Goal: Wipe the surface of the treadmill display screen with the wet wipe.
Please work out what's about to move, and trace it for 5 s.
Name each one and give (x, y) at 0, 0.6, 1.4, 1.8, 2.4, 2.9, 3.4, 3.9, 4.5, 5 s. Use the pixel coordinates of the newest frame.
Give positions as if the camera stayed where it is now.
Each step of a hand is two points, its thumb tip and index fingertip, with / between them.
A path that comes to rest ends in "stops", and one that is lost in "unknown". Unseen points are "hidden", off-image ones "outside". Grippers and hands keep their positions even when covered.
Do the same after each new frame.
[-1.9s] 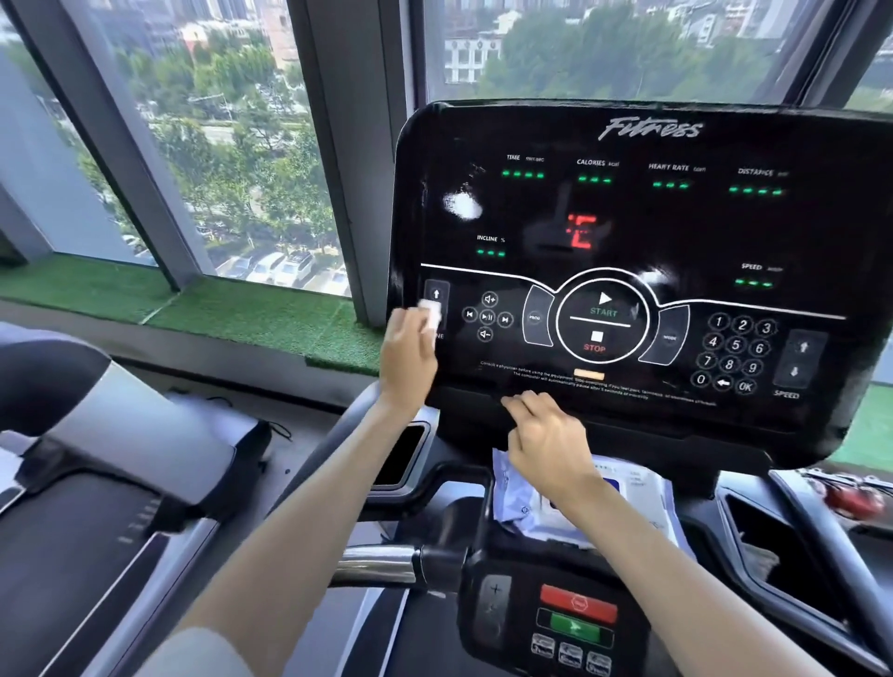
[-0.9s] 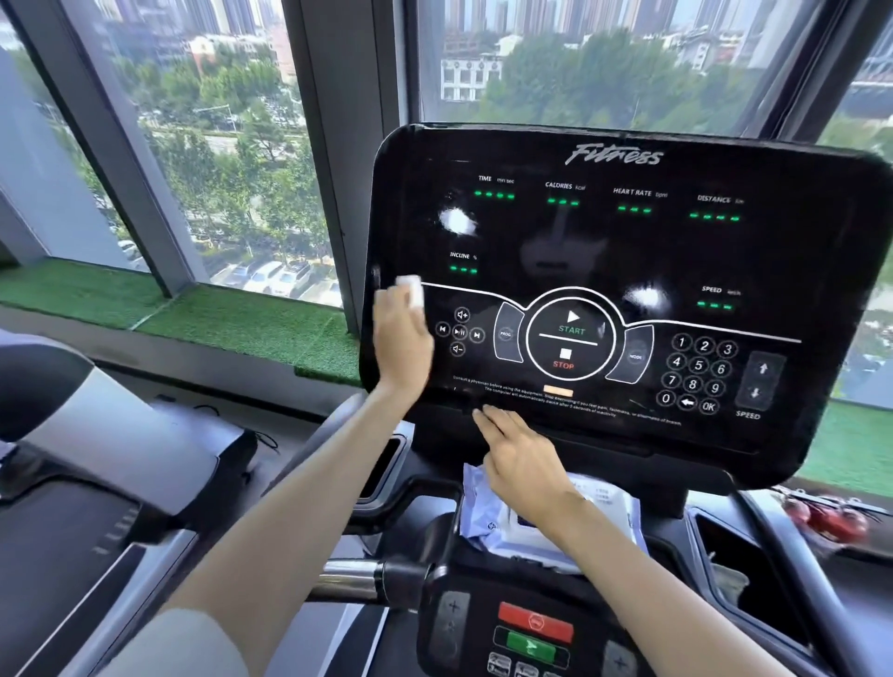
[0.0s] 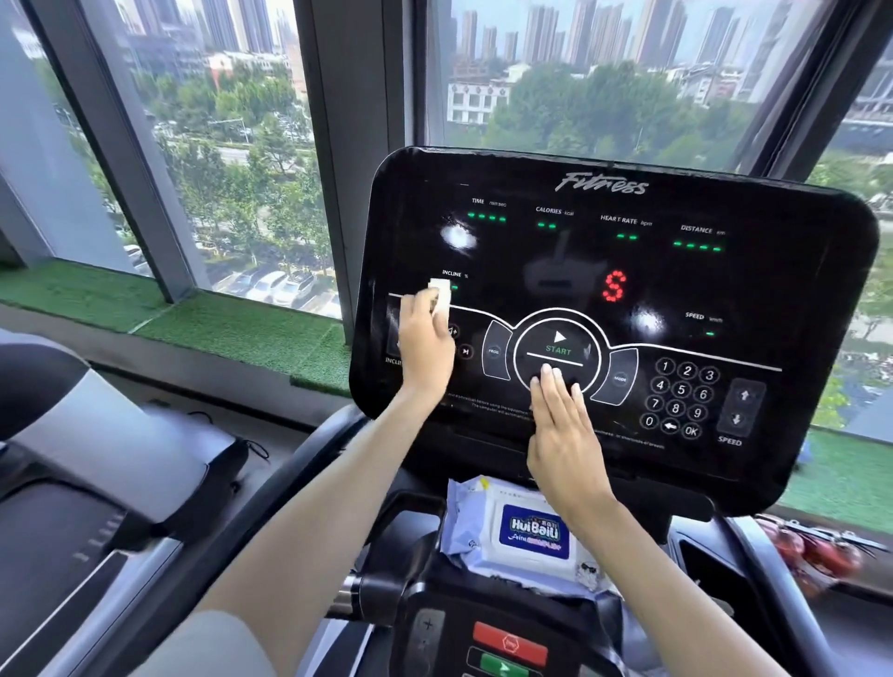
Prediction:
white wet wipe: (440, 293) (514, 344) (474, 329) (405, 328) (526, 357) (524, 286) (603, 370) (582, 394) (465, 264) (595, 423)
left hand: (431, 319)/(437, 299) (485, 360)/(509, 344) (449, 349)/(468, 328) (399, 351)/(402, 335) (499, 374)/(522, 357) (514, 310)/(520, 290) (554, 380)/(595, 374) (528, 396)/(584, 400) (456, 292)/(469, 263) (566, 410)/(599, 412)
right hand: (551, 434)/(545, 384) (572, 444)/(569, 389) (574, 453)/(569, 393) (576, 439)/(570, 390) (584, 454)/(569, 391) (629, 458)/(618, 405) (646, 458)/(638, 401) (648, 453)/(642, 401) (639, 462)/(638, 399) (655, 446)/(646, 393)

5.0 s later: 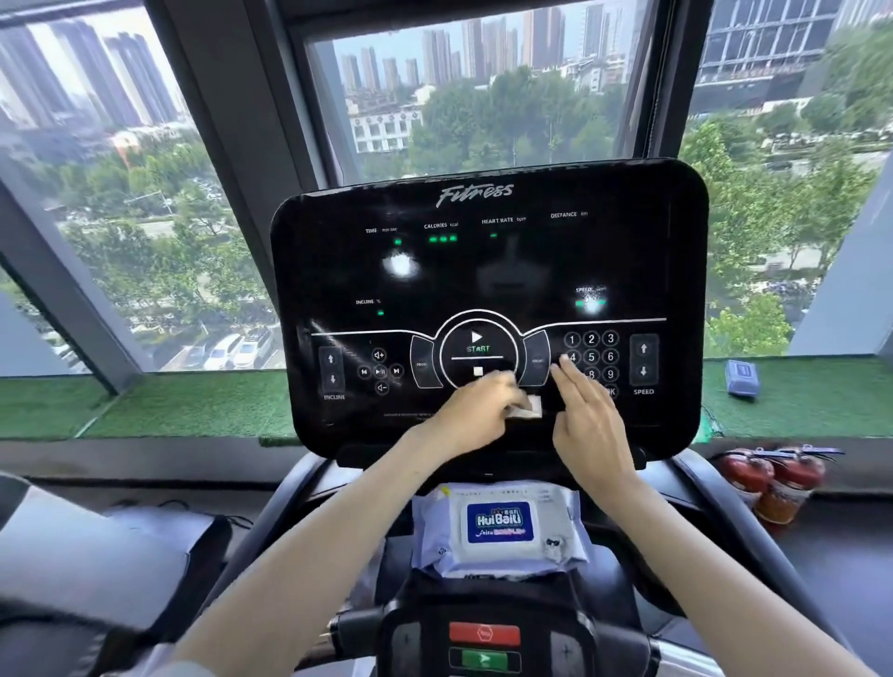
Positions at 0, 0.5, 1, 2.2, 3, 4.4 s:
white wet wipe: (526, 406) (451, 375) (363, 341) (614, 361) (601, 398) (537, 343)
left hand: (498, 402)/(527, 396) (441, 380)/(444, 350) (346, 343)/(357, 331) (581, 375)/(626, 375) (551, 395)/(598, 397) (501, 367)/(537, 346)
right hand: (579, 414)/(561, 368) (455, 376)/(448, 373) (448, 384)/(438, 370) (615, 455)/(607, 413) (616, 472)/(599, 456) (606, 462)/(587, 450)

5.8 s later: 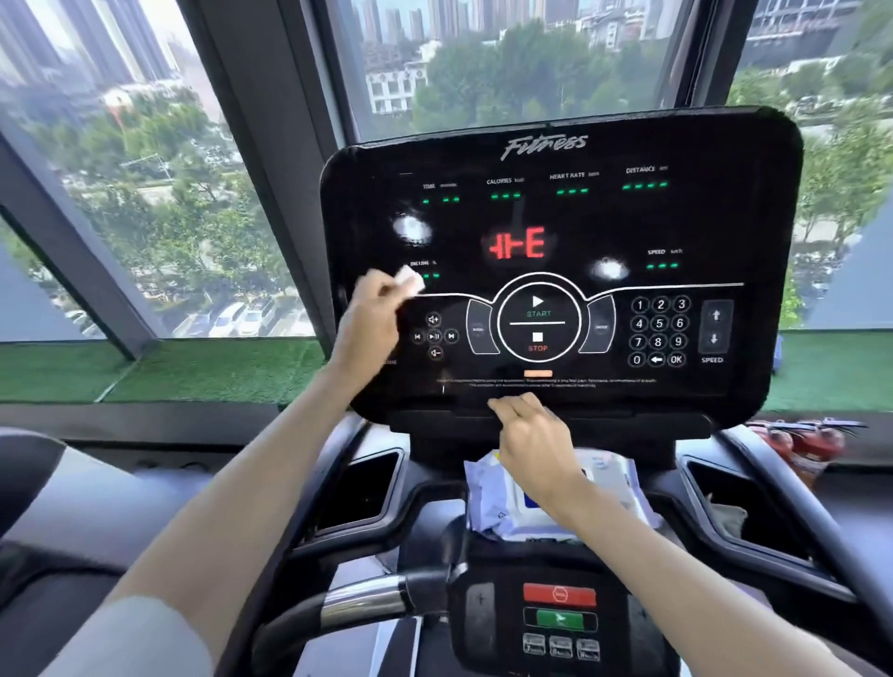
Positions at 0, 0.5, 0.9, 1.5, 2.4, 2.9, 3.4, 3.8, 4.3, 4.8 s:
white wet wipe: (409, 281) (380, 287) (362, 294) (357, 315) (388, 421) (385, 391) (368, 233) (365, 286) (379, 394) (358, 379)
left hand: (385, 306)/(404, 284) (367, 317)/(377, 276) (350, 328)/(360, 288) (346, 350)/(356, 312) (380, 427)/(377, 388) (383, 406)/(390, 385) (344, 261)/(363, 251) (374, 281)/(367, 273) (360, 443)/(366, 412) (358, 388)/(358, 365)
right hand: (520, 442)/(496, 416) (497, 443)/(478, 427) (494, 445)/(476, 417) (497, 447)/(483, 433) (395, 414)/(399, 410) (402, 387)/(396, 385) (436, 347)/(421, 321) (446, 365)/(431, 339) (444, 418)/(423, 391) (453, 396)/(436, 372)

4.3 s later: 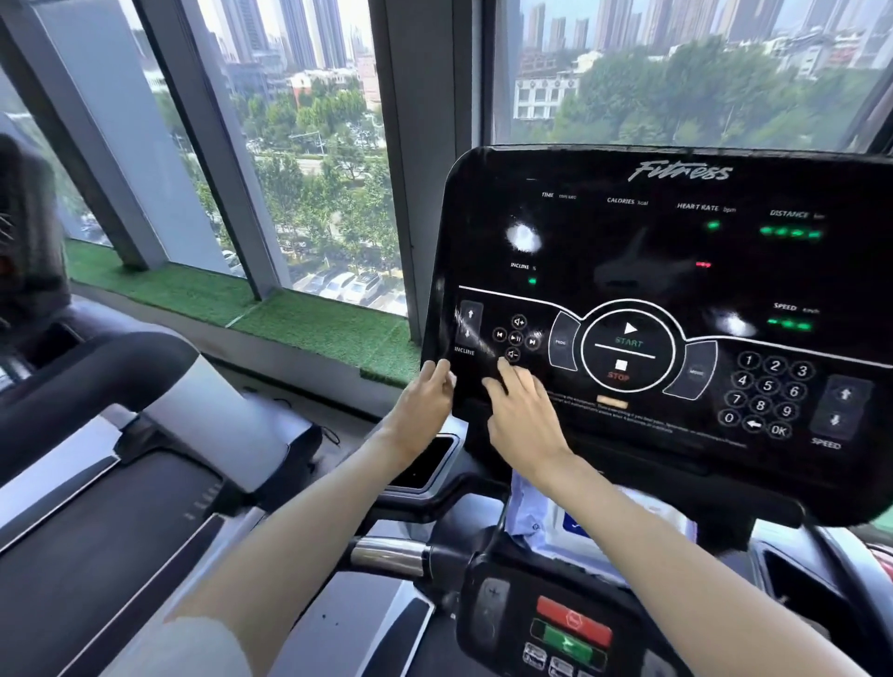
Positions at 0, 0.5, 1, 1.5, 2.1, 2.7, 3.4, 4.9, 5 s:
white wet wipe: (451, 378) (436, 358) (498, 350) (456, 351) (485, 251) (484, 198) (822, 184) (544, 257) (649, 308)
left hand: (423, 417)/(435, 392) (434, 366)/(440, 346) (498, 352)/(493, 340) (444, 359)/(453, 349) (484, 261)/(495, 258) (495, 205)/(503, 199) (819, 189)/(837, 190) (543, 288)/(548, 257) (628, 337)/(656, 308)
right hand: (505, 418)/(492, 387) (519, 399)/(508, 372) (517, 347)/(515, 353) (579, 407)/(570, 385) (634, 389)/(626, 355) (692, 382)/(689, 343) (786, 438)/(785, 405) (711, 437)/(708, 392) (716, 438)/(716, 391)

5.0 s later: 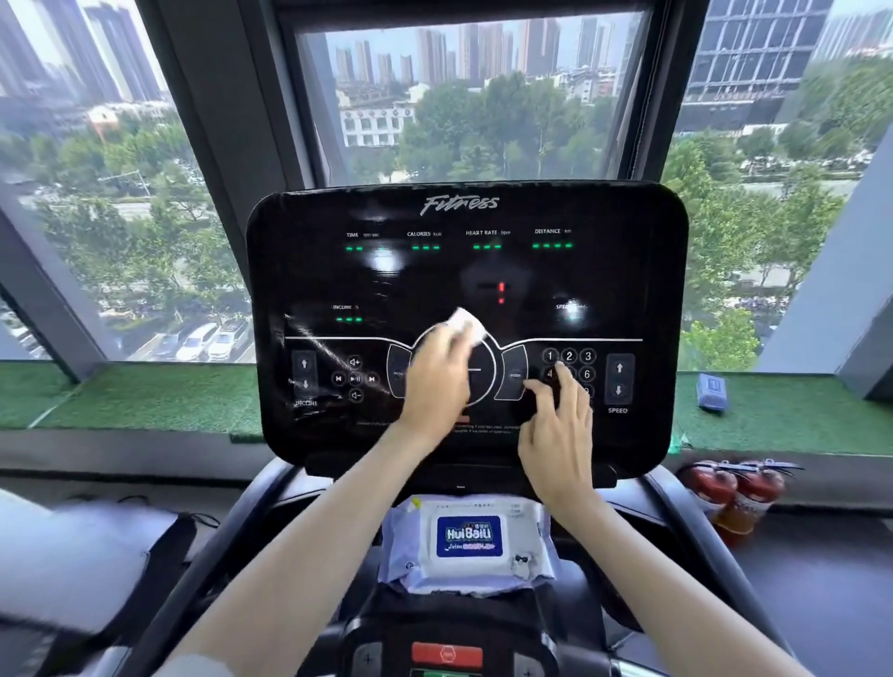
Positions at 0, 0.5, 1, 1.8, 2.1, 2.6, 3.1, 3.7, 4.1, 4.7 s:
white wet wipe: (465, 327) (547, 275) (560, 251) (459, 365) (383, 368) (532, 239) (533, 430) (446, 382) (659, 558) (400, 453)
left hand: (453, 356)/(469, 326) (535, 310)/(550, 274) (547, 284)/(569, 251) (435, 386)/(460, 368) (398, 392)/(387, 369) (509, 268)/(536, 226) (522, 421)/(514, 434) (420, 373)/(449, 383) (664, 541)/(655, 539) (387, 455)/(405, 445)
right hand: (541, 429)/(533, 387) (590, 440)/(586, 394) (611, 449)/(604, 408) (572, 466)/(564, 424) (587, 465)/(578, 423) (634, 459)/(620, 420) (622, 474)/(610, 436) (534, 465)/(526, 437) (677, 587)/(690, 559) (439, 504)/(460, 489)

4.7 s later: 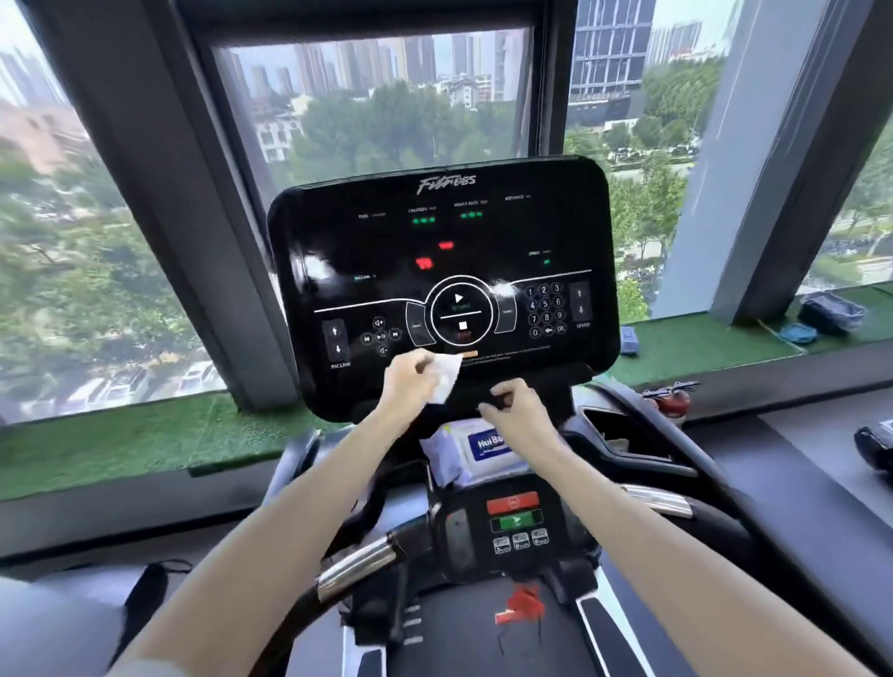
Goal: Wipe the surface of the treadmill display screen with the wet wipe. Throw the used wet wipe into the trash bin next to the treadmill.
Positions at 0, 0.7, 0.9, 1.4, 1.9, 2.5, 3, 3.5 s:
white wet wipe: (442, 375) (431, 270) (448, 375) (441, 385) (556, 410) outside hidden hidden
left hand: (432, 379)/(445, 369) (421, 273)/(421, 278) (428, 372)/(431, 376) (428, 383)/(427, 391) (546, 398)/(561, 383) outside unknown
right hand: (482, 403)/(493, 391) (489, 382)/(484, 360) (488, 386)/(483, 365) (508, 389)/(500, 375) (595, 436)/(590, 418) outside unknown

